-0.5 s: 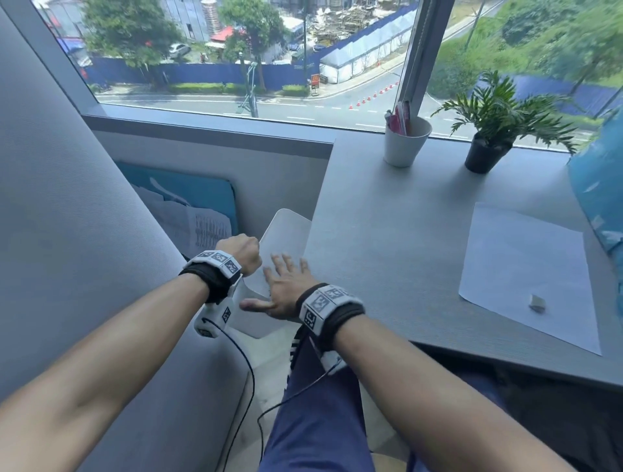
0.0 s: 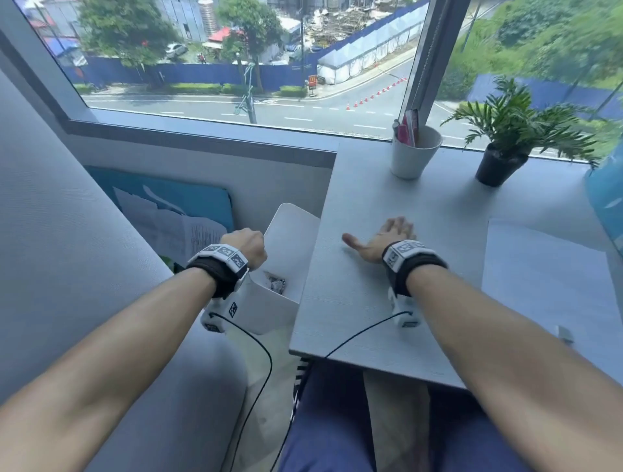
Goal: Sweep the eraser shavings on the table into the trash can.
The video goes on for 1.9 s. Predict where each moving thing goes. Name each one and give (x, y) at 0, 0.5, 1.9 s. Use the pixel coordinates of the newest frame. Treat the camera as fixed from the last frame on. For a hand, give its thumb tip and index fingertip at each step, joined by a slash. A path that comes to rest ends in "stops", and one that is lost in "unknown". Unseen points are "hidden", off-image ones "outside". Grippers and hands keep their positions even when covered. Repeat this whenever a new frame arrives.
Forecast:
left hand: (252, 249)/(252, 253) (243, 256)/(239, 259) unknown
right hand: (343, 239)/(392, 219) (310, 256)/(321, 211) unknown

